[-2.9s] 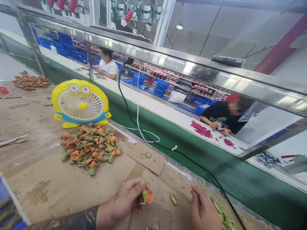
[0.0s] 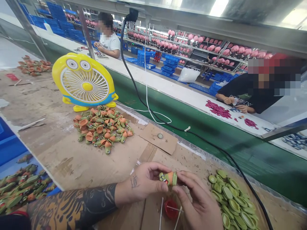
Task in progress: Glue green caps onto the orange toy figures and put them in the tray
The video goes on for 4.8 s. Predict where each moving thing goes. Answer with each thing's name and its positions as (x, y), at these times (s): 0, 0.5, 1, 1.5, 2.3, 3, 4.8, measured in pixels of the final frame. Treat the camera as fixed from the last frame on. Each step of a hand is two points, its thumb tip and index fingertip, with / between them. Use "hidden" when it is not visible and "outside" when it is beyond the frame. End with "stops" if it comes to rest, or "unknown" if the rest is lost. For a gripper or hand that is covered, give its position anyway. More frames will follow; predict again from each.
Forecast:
orange and green toy figure: (167, 178) (165, 182) (162, 176) (160, 172) (154, 168) (154, 170) hidden
green oval cap: (175, 179) (172, 182) (165, 178) (159, 170) (152, 165) (153, 166) hidden
left hand: (169, 190)/(170, 172) (171, 197)/(172, 177) (169, 186)/(171, 172) (161, 170)/(163, 166) (156, 161)/(159, 160) (158, 167)/(157, 161) (7, 181)/(1, 185)
right hand: (177, 186)/(176, 176) (175, 190)/(172, 182) (168, 190)/(167, 177) (196, 169)/(194, 167) (186, 168)/(185, 167) (184, 167)/(181, 167) unknown

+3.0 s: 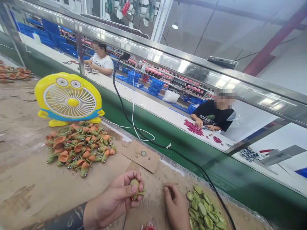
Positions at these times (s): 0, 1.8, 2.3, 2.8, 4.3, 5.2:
left hand: (139, 187)/(139, 181) outside unknown

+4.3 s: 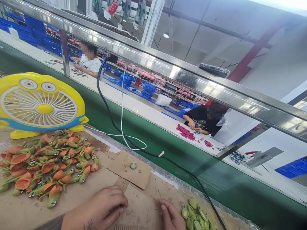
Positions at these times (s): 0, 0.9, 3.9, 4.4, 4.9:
left hand: (119, 207)/(125, 211) (120, 201)/(126, 204) outside (85, 161)/(91, 154) (93, 155)/(96, 153)

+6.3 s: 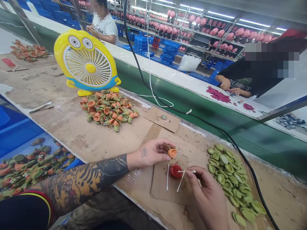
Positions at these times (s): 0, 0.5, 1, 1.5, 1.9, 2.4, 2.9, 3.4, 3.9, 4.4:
orange and green toy figure: (171, 153) (172, 157) (171, 160) (172, 160) (172, 159) (171, 152) (173, 153) (173, 156) (168, 148) (168, 151)
white cotton swab: (187, 171) (196, 169) (184, 162) (186, 162) (191, 162) (180, 169) (197, 162) (189, 158) (181, 169) (187, 170)
left hand: (175, 162)/(175, 148) (176, 166)/(175, 156) (174, 167)/(175, 157) (175, 167)/(176, 158) (176, 168)/(175, 155) (175, 163)/(173, 150) (176, 163)/(177, 151) (176, 165)/(177, 154) (171, 157)/(172, 145) (168, 159)/(174, 148)
right hand: (186, 170)/(185, 172) (198, 167)/(196, 169) (189, 159)/(187, 163) (190, 158)/(188, 162) (195, 162)/(193, 164) (181, 166)/(180, 170) (201, 161)/(200, 163) (193, 158)/(191, 160) (182, 167)/(180, 171) (192, 169)/(190, 172)

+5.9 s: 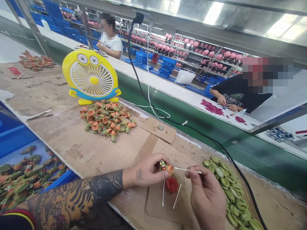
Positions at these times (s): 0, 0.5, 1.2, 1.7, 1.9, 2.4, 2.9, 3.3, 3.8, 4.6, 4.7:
orange and green toy figure: (167, 168) (166, 161) (166, 167) (166, 163) (165, 163) (165, 161) (165, 163) (165, 160) (166, 157) (165, 159) (166, 160)
white cotton swab: (187, 170) (177, 181) (181, 168) (186, 181) (177, 181) stops
green oval cap: hidden hidden hidden hidden hidden hidden (218, 169) (185, 164) (188, 165) hidden hidden
left hand: (167, 175)/(169, 166) (171, 164)/(168, 158) (170, 164)/(166, 161) (170, 159)/(165, 159) (169, 159)/(165, 159) (169, 158)/(164, 158) (168, 158)/(164, 159) (168, 157)/(163, 157) (169, 158)/(164, 154) (168, 167)/(163, 157) (168, 166)/(163, 158)
right hand: (192, 170)/(190, 172) (178, 178)/(178, 183) (183, 164)/(181, 168) (187, 177)/(186, 181) (181, 181)/(176, 181) (214, 171)/(210, 175) (217, 165)/(215, 159) (190, 169)/(185, 159) (185, 162)/(188, 159) (189, 164)/(194, 161) (192, 164)/(196, 162)

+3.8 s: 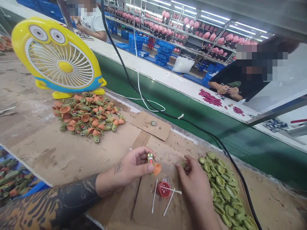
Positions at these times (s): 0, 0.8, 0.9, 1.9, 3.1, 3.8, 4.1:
orange and green toy figure: (154, 164) (154, 166) (155, 167) (156, 172) (157, 174) (148, 163) (141, 148)
green oval cap: (182, 164) hidden hidden (171, 176) (164, 177) (148, 160) (139, 148)
left hand: (157, 167)/(154, 159) (156, 177)/(152, 162) (156, 177)/(152, 163) (158, 189)/(153, 168) (160, 190)/(157, 171) (147, 158)/(150, 154) (142, 143)/(145, 146)
right hand: (179, 162)/(183, 157) (183, 164)/(188, 160) (186, 163)/(190, 160) (172, 184)/(172, 171) (166, 182)/(164, 171) unknown

